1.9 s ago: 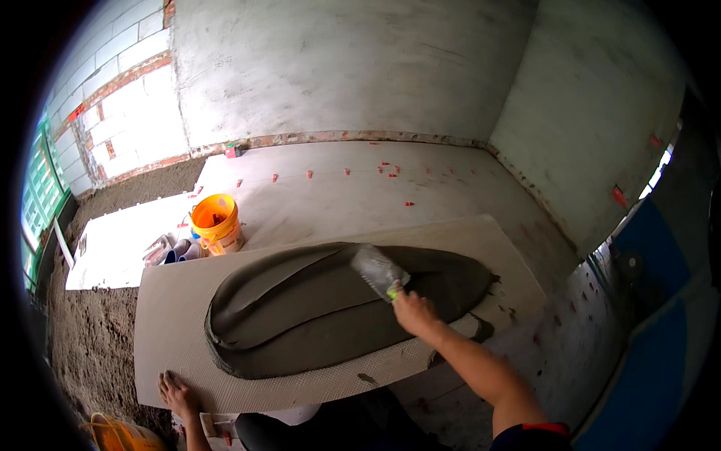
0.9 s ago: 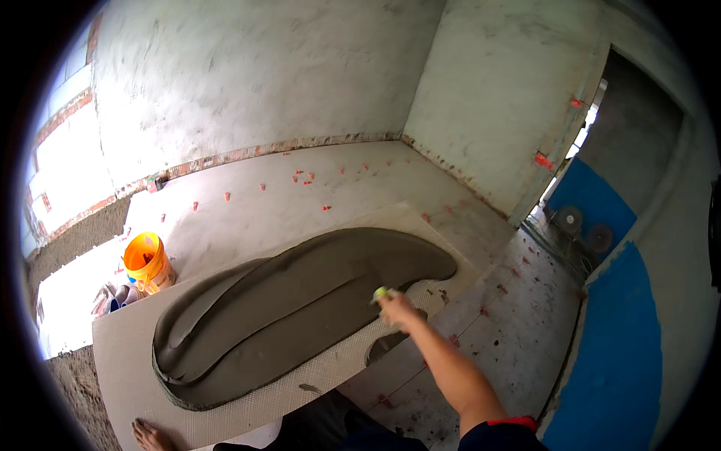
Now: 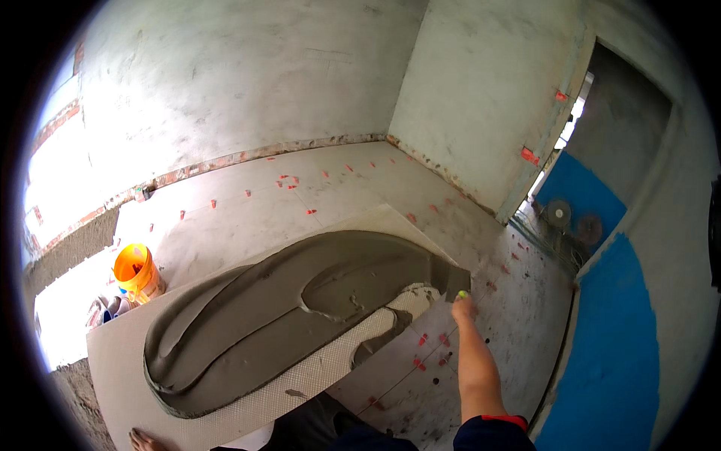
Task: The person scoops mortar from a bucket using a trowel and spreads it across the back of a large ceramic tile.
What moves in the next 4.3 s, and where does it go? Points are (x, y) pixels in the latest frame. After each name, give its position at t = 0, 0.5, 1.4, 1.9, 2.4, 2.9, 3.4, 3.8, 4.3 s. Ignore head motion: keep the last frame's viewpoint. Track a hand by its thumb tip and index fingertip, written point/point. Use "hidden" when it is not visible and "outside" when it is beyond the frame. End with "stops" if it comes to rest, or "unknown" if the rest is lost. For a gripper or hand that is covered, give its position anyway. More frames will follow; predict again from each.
metal trowel with green handle: (458, 285) (419, 290) (424, 319) (415, 320) (443, 353) (424, 320) (418, 387) (430, 318) (421, 319)
right hand: (459, 297)/(465, 298) (435, 306)/(439, 298) (414, 350)/(425, 341) (391, 355)/(403, 350) (416, 388)/(430, 380) (437, 332)/(426, 345) (425, 381)/(418, 391) (440, 324)/(428, 333) (444, 324)/(445, 339)

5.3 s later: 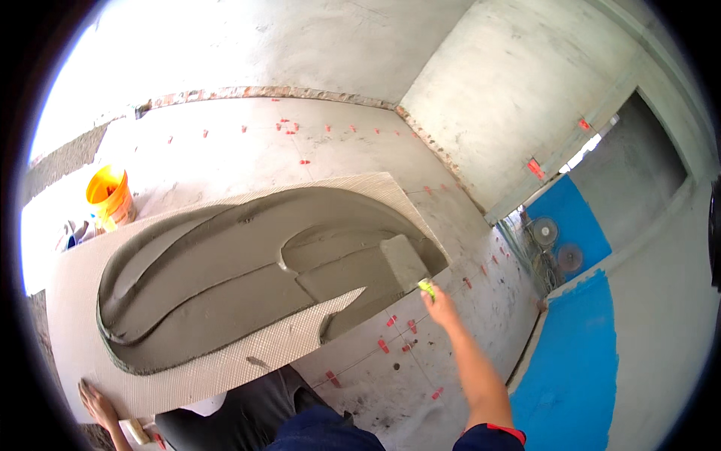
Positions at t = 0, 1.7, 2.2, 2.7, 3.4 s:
metal trowel with green handle: (408, 267) (439, 273) (448, 254) (462, 261) (265, 284)
right hand: (423, 293)/(429, 284) (445, 287)/(445, 292) (453, 268)/(457, 270) (460, 272)/(464, 274) (294, 306)/(291, 307)

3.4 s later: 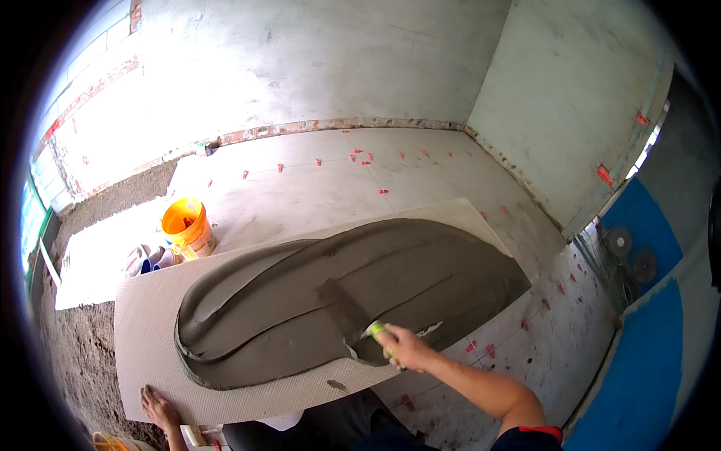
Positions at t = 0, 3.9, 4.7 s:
metal trowel with green handle: (353, 313) (417, 204) (311, 240)
right hand: (380, 334)/(377, 335) (436, 214)/(431, 219) (343, 250)/(341, 244)

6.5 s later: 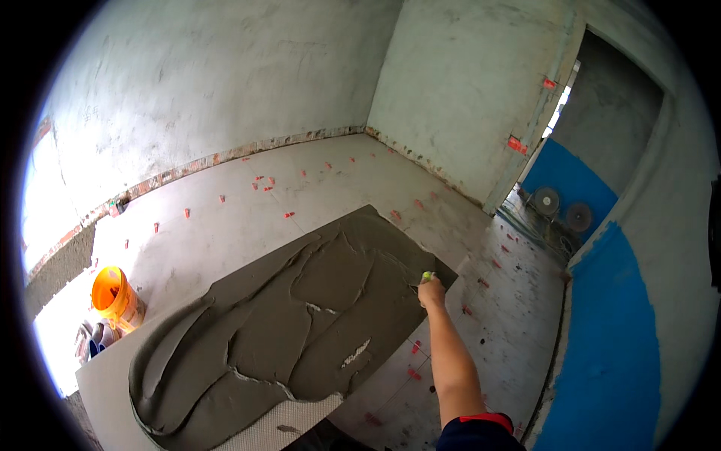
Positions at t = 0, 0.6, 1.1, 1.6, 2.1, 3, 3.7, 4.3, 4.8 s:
metal trowel with green handle: (424, 268) (329, 325) (428, 291) (324, 381) (450, 283) (330, 379) (288, 448) (327, 347) (213, 435)
right hand: (431, 278)/(438, 274) (368, 340)/(362, 331) (443, 306)/(442, 302) (371, 394)/(367, 373) (471, 294)/(466, 298) (378, 392)/(368, 377) outside/(321, 443) (367, 369)/(358, 344) outside

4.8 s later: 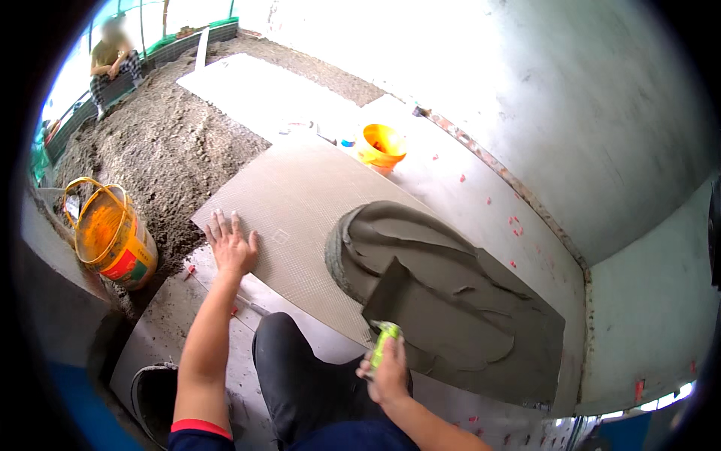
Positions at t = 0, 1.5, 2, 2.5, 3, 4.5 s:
metal trowel with green handle: (386, 302) (337, 200) (465, 270) (398, 235) (460, 236) (508, 260)
left hand: (253, 233)/(231, 213) (235, 235)/(231, 226) (233, 231)/(227, 220) (221, 226)/(216, 219) (220, 229)/(214, 222) (214, 233)/(206, 224)
right hand: (392, 338)/(383, 335) (344, 224)/(345, 224) (470, 292)/(480, 285) (422, 257)/(419, 251) (470, 253)/(475, 249) (517, 277)/(512, 280)

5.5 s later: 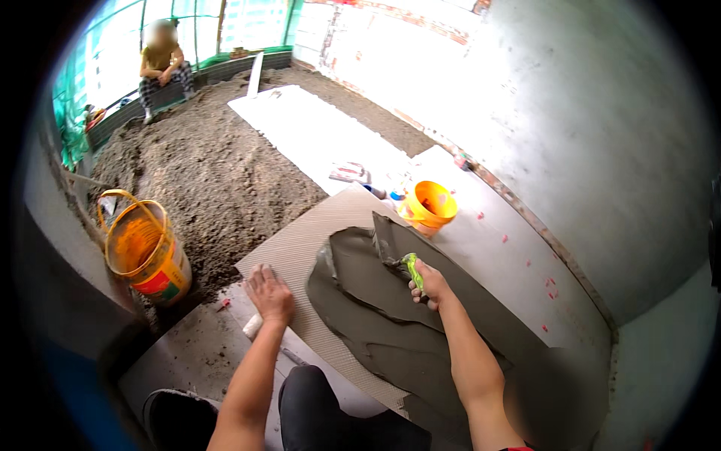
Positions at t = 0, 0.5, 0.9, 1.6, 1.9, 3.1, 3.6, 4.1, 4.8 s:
metal trowel with green handle: (394, 246) (360, 284) (373, 213) (458, 237) (385, 209) (362, 219) (329, 248) (295, 275) (312, 309)
left hand: (278, 279)/(266, 267) (273, 281)/(262, 267) (273, 287)/(260, 268) (273, 287)/(261, 270) (271, 288)/(260, 271) (277, 286)/(264, 268) (274, 283)/(258, 274) (295, 384)/(290, 379) (301, 395)/(293, 388)
right hand: (418, 262)/(409, 266) (375, 295)/(380, 277) (387, 223)/(394, 221) (460, 252)/(467, 249) (410, 216)/(407, 214) (390, 229)/(386, 230) (357, 256)/(355, 251) (325, 284)/(325, 274) (349, 339)/(351, 327)

